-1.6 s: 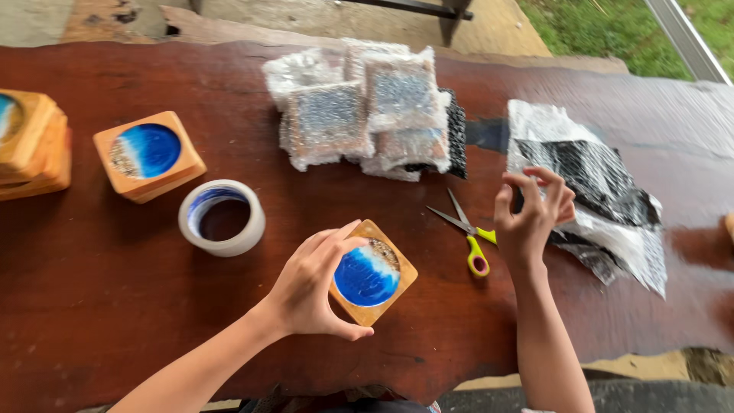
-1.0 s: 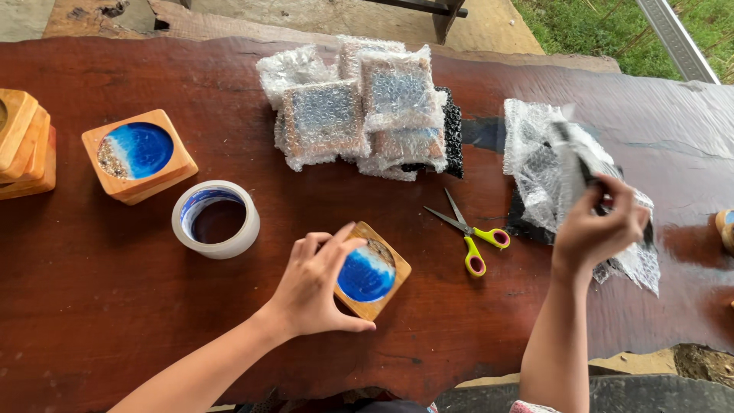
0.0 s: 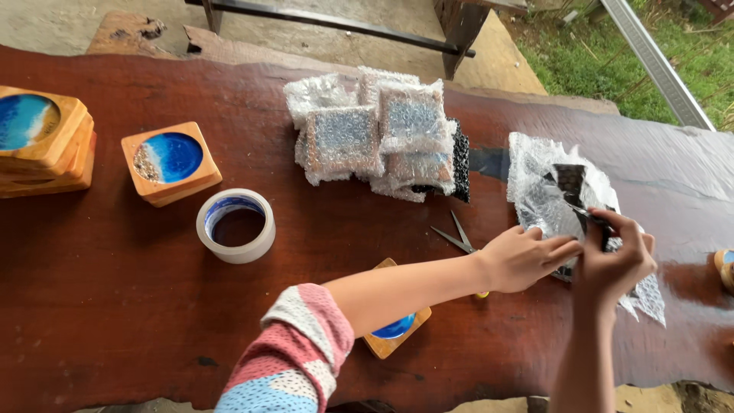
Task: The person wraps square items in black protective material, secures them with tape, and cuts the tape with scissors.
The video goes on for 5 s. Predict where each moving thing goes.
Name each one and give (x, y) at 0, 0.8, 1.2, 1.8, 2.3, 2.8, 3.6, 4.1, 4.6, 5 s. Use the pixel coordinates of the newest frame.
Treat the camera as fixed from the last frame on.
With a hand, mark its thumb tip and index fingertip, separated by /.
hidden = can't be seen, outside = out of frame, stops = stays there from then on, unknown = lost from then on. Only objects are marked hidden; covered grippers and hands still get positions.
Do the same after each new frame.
black bubble wrap sheet: (579, 197) (460, 190) (400, 186) (358, 183) (369, 208) (393, 189) (389, 190) (391, 201) (404, 200) (419, 187)
left hand: (538, 261)/(574, 248) (533, 269)/(551, 244) (381, 198)/(390, 202) (298, 190)/(338, 189) (325, 207)/(329, 203) (348, 228)/(330, 193) (374, 242)/(370, 246) (373, 244)/(374, 253) (383, 255)/(374, 257) (368, 236)/(321, 205)

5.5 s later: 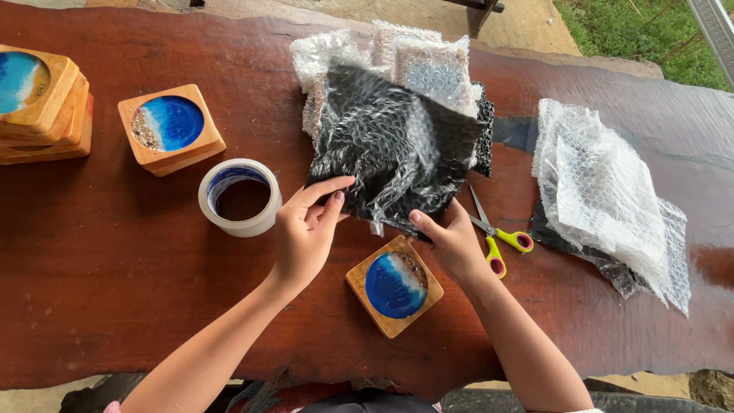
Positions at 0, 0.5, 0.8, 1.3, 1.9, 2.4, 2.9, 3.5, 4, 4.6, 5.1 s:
square wooden coaster with blue resin: (395, 287) (395, 287) (395, 287) (395, 287) (395, 287) (395, 287) (439, 305) (499, 228) (434, 223) (377, 240) (372, 239)
black bubble wrap sheet: (390, 149) (389, 158) (391, 158) (377, 166) (400, 177) (394, 178) (371, 206) (364, 235) (363, 244) (362, 244) (369, 241)
left hand: (342, 195)/(352, 185) (353, 204)/(344, 174) (353, 205)/(343, 173) (351, 206)/(334, 168) (372, 225)/(363, 179) (359, 224)/(354, 166) (341, 263)/(333, 200) (350, 330)/(330, 268) (328, 286)/(330, 260) (323, 266)/(321, 246) (323, 263)/(322, 243)
right hand: (412, 209)/(422, 202) (415, 203)/(429, 197) (416, 205)/(430, 200) (408, 225)/(412, 205) (419, 203)/(416, 192) (423, 210)/(424, 192) (465, 346)/(433, 260) (495, 283)/(525, 179) (464, 261)/(427, 178) (396, 280)/(334, 234) (385, 278)/(335, 217)

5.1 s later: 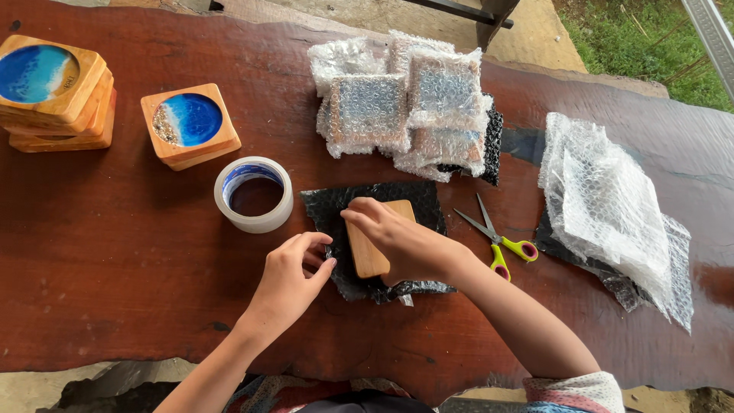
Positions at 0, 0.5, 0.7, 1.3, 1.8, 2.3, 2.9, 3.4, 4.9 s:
square wooden coaster with blue resin: (381, 239) (378, 237) (382, 240) (387, 235) (387, 235) (387, 235) (396, 223) (391, 232) (391, 232)
black bubble wrap sheet: (376, 242) (387, 240) (388, 240) (390, 237) (391, 237) (389, 235) (397, 231) stops
left hand: (331, 261)/(331, 242) (349, 249)/(346, 223) (355, 244)/(357, 227) (342, 260)/(361, 247) (355, 262)/(351, 263) (357, 290)/(359, 265) (349, 268)/(361, 255) (352, 266)/(353, 253) (341, 259)/(366, 243)
right hand: (391, 278)/(345, 216) (372, 270)/(360, 213) (369, 274)/(363, 209) (376, 302)/(380, 272) (393, 296)/(387, 289) (399, 278)/(396, 278) (417, 247)/(423, 220) (404, 257)/(414, 232) (386, 248)/(375, 223)

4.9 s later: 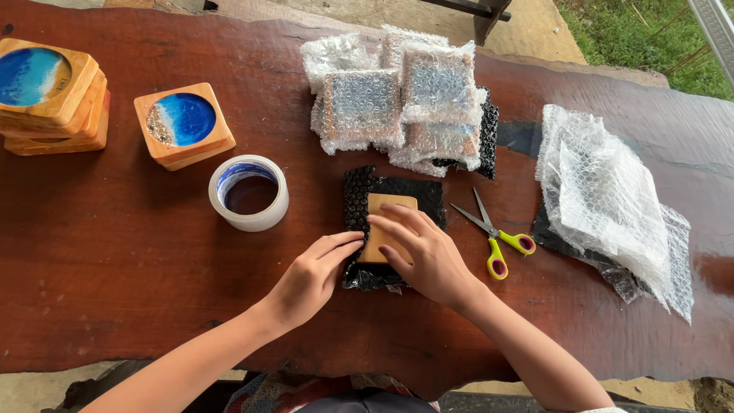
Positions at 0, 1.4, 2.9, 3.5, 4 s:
roll of clear tape: (249, 193) (329, 207) (350, 177) (346, 225) (349, 223)
left hand: (337, 256)/(363, 240) (333, 236)/(323, 227) (372, 178)/(332, 149) (367, 219)/(383, 174) (366, 216)/(383, 162)
right hand: (382, 245)/(372, 220) (402, 237)/(401, 210) (404, 140)/(403, 144) (388, 151)/(392, 152) (506, 240)/(511, 224)

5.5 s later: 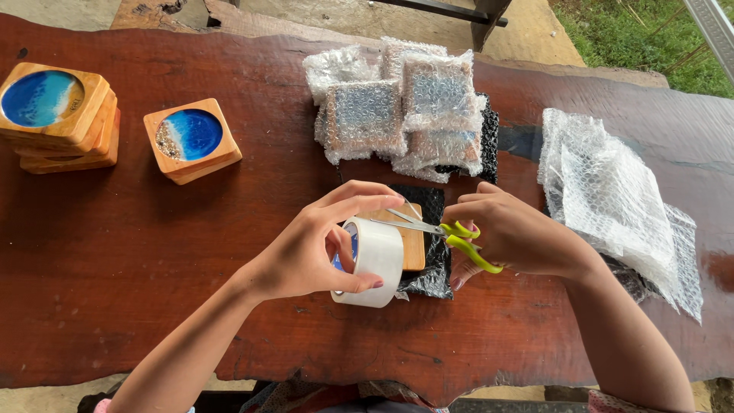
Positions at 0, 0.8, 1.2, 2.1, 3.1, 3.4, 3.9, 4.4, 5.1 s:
black bubble wrap sheet: (404, 243) (404, 243) (404, 243) (404, 243) (392, 237) (399, 231) (399, 226) stops
roll of clear tape: (367, 263) (346, 304) (294, 252) (252, 241) stops
yellow-handled scissors: (445, 231) (454, 245) (520, 242) (516, 253) stops
strip of clear tape: hidden (411, 213) (341, 177) (403, 232) (403, 249) (405, 238) (416, 215) (424, 209) (397, 234)
left hand: (377, 285)/(401, 210) (373, 311)/(404, 210) (301, 271)/(335, 179) (382, 280)/(407, 235) (351, 271)/(336, 227) (354, 265)/(354, 230) (372, 294)/(374, 244) (365, 261)/(371, 243) (364, 248)/(372, 229)
right hand: (463, 244)/(455, 244) (485, 272)/(479, 255) (506, 281)/(542, 245) (410, 238)/(402, 230) (410, 285)/(420, 268) (405, 271)/(417, 255) (410, 256)/(432, 221) (409, 251)/(435, 216) (409, 254)/(401, 250)

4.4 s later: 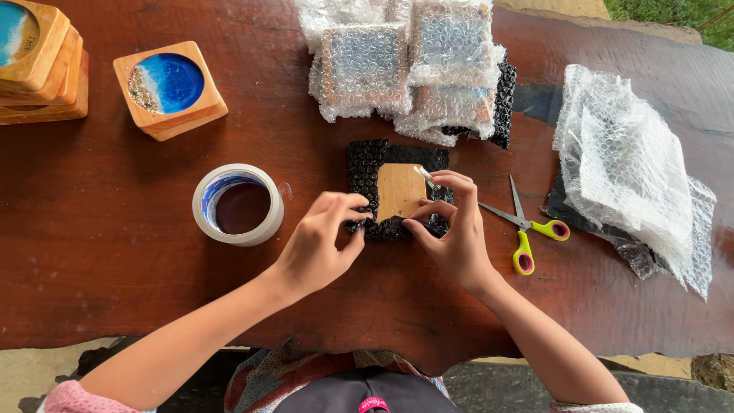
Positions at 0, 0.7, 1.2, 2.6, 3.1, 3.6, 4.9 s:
strip of clear tape: (425, 174) (395, 201) (391, 202) (383, 160) (384, 160) (384, 162) (381, 181)
left hand: (359, 229)/(366, 211) (358, 215)/(368, 196) (359, 216)/(365, 196) (363, 227)/(354, 189) (353, 229)/(358, 202) (359, 218)/(371, 195) (367, 223)/(364, 224)
right hand: (407, 220)/(437, 182) (407, 223)/(398, 219) (404, 223)/(394, 223) (388, 195)/(399, 161) (388, 199)/(402, 162) (385, 200)/(401, 163) (395, 181)/(397, 162)

